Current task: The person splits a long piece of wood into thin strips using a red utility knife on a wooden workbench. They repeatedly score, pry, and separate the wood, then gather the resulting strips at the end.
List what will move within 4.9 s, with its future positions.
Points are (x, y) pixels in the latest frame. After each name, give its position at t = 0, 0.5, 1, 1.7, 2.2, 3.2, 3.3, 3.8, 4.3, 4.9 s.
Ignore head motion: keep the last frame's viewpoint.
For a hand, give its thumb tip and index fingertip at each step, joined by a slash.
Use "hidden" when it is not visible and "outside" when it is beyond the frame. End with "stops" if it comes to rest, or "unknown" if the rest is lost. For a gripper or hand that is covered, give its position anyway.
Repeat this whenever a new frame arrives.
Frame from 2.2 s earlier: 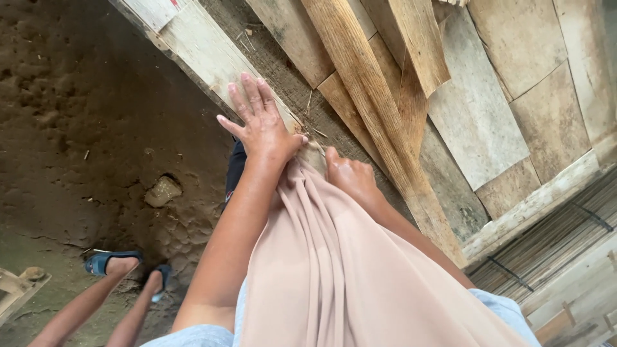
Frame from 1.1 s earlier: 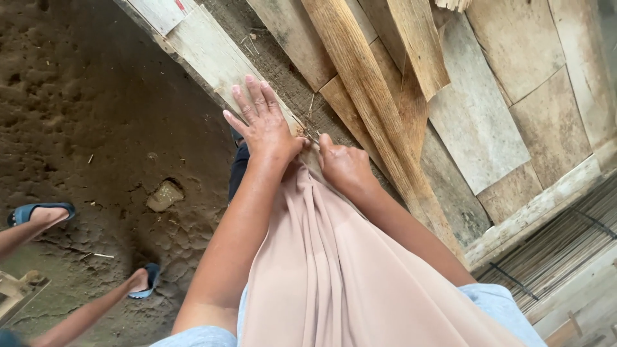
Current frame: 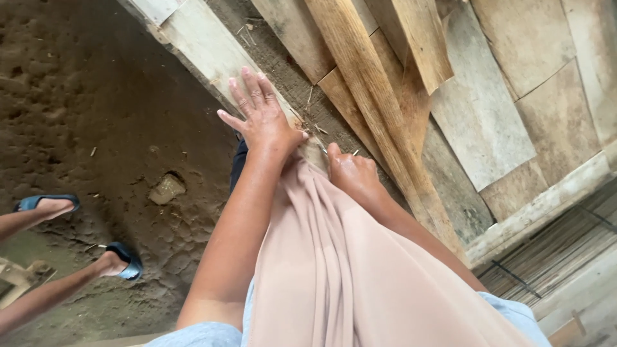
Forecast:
red utility knife: (325, 151) (348, 171) (329, 151) (301, 121) (296, 117) (325, 143) (318, 133) (299, 121) (306, 133) (310, 136)
right hand: (333, 165)/(336, 162) (357, 182)/(360, 182) (298, 125)/(305, 122) (301, 129)/(311, 127) (294, 126)/(304, 124) (325, 150)/(332, 149) (321, 146)/(330, 146) (299, 129)/(309, 129) (308, 148)/(318, 148) (316, 146)/(324, 148)

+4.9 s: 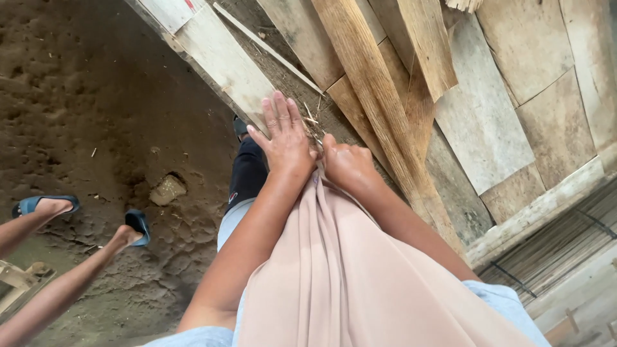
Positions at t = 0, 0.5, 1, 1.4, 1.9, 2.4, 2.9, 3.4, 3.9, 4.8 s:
red utility knife: (319, 144) (335, 160) (343, 169) (357, 186) (343, 169) (328, 152) (328, 137) (327, 137) (345, 138) (329, 130)
left hand: (314, 159)/(292, 105) (319, 159)/(293, 103) (325, 160)/(292, 104) (326, 161)/(293, 104) (325, 164)/(292, 106) (308, 156)/(294, 103) stops
right hand: (326, 154)/(332, 155) (346, 176)/(348, 174) (351, 183)/(353, 180) (362, 200)/(366, 196) (368, 199)/(370, 196) (320, 152)/(324, 142) (316, 148)/(324, 142) (317, 146)/(323, 145) (324, 145)/(325, 138) (315, 125)/(321, 110)

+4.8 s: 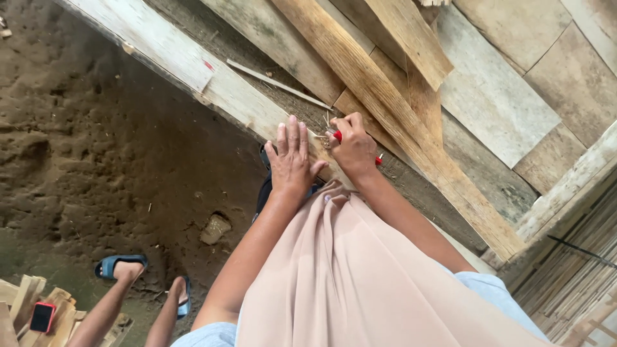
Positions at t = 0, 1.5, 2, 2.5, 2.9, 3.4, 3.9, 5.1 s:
red utility knife: (340, 137) (361, 160) (354, 161) (352, 158) (353, 160) (349, 157) (331, 144) (393, 166)
long thin pale wood sliver: (280, 85) (323, 134) (321, 137) (320, 134) (320, 135) (319, 130) (303, 105) (337, 120)
left hand: (325, 164)/(301, 123) (320, 138)/(320, 132) (319, 139)/(319, 135) (320, 140)/(319, 134) (321, 140)/(320, 132) (318, 138)/(319, 130) (301, 111)/(304, 105) (351, 132)/(345, 130)
right hand: (328, 135)/(330, 121) (348, 155)/(355, 146) (347, 153)/(350, 152) (346, 152)/(351, 152) (348, 158)/(353, 156) (344, 151)/(350, 150) (322, 143)/(329, 135) (380, 149)/(382, 137)

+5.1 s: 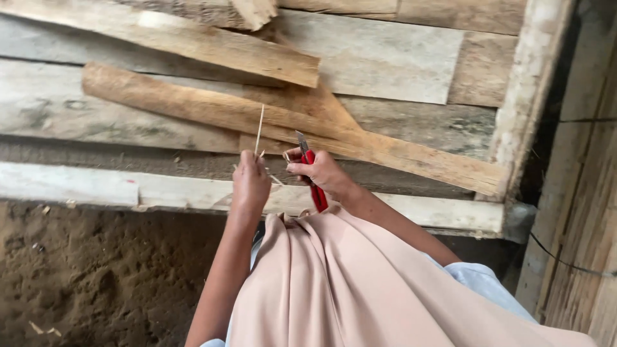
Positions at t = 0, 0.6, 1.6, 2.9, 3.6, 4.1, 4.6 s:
red utility knife: (311, 172) (471, 116) (356, 171) (408, 186) (446, 184) (472, 182) (475, 173)
long brown wood veneer strip: (284, 124) (284, 124) (243, 166) (280, 168) (315, 169) stops
long thin pale wood sliver: (256, 154) (439, 109) (430, 105) stops
left hand: (263, 163)/(259, 163) (409, 156)/(408, 126) (297, 178)/(294, 179) (383, 194)/(395, 169) (410, 191)/(425, 168) (416, 188)/(427, 170) (432, 173)/(442, 151)
right hand: (288, 166)/(289, 153) (448, 109)/(460, 106) (346, 179)/(346, 166) (409, 196)/(413, 188) (442, 194)/(441, 189) (464, 183)/(466, 182) (470, 174)/(478, 169)

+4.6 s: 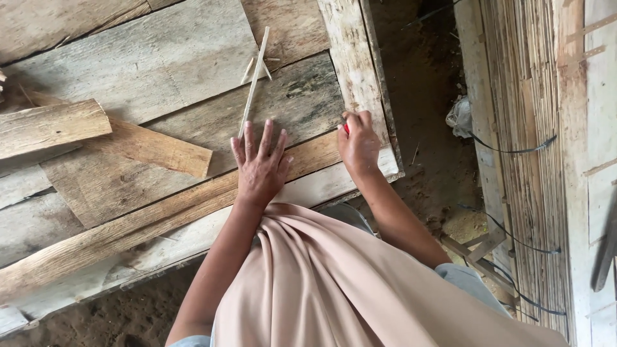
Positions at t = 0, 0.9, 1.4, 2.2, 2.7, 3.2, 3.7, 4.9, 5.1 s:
red utility knife: (346, 128) (362, 140) (364, 140) (307, 147) (258, 160) (185, 205) (268, 170) (290, 171) (276, 181)
long brown wood veneer strip: (169, 211) (177, 208) (176, 209) (120, 237) (118, 239) (106, 240) (118, 239) (134, 232) (134, 231)
left hand: (290, 157)/(286, 131) (295, 157)/(290, 129) (295, 158)/(291, 128) (227, 191)/(222, 168) (169, 218)/(139, 204) (152, 240)/(125, 220) (196, 223)/(186, 200) (223, 204)/(233, 187) (223, 204)/(233, 186)
right hand: (341, 132)/(346, 123) (348, 148)/(357, 138) (350, 149)/(358, 141) (296, 161)/(294, 129) (254, 170)/(249, 148) (181, 211)/(171, 193) (268, 174)/(263, 157) (292, 173)/(291, 164) (265, 182)/(280, 178)

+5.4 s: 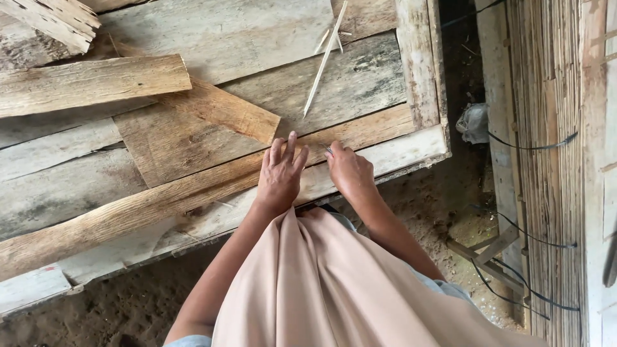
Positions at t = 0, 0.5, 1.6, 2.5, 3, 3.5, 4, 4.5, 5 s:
red utility knife: (330, 152) (328, 151) (377, 135) (327, 139) (322, 134) (322, 140) (138, 191) (132, 191) (121, 192)
long brown wood veneer strip: (215, 183) (215, 184) (250, 171) (199, 190) (189, 190) (198, 187) (179, 192) (175, 199) (160, 205)
left hand: (293, 168)/(305, 148) (293, 165)/(305, 148) (305, 172)/(326, 139) (271, 179)/(275, 163) (205, 193)/(188, 175) (210, 195)/(191, 174) (214, 197)/(201, 181) (131, 241)/(133, 234) (41, 275)/(29, 276)
right hand: (325, 156)/(334, 157) (326, 156)/(332, 156) (369, 136)/(378, 119) (315, 150)/(320, 128) (314, 150)/(321, 133) (316, 147)/(317, 135) (138, 203)/(134, 186) (135, 211)/(136, 190) (129, 216)/(131, 196)

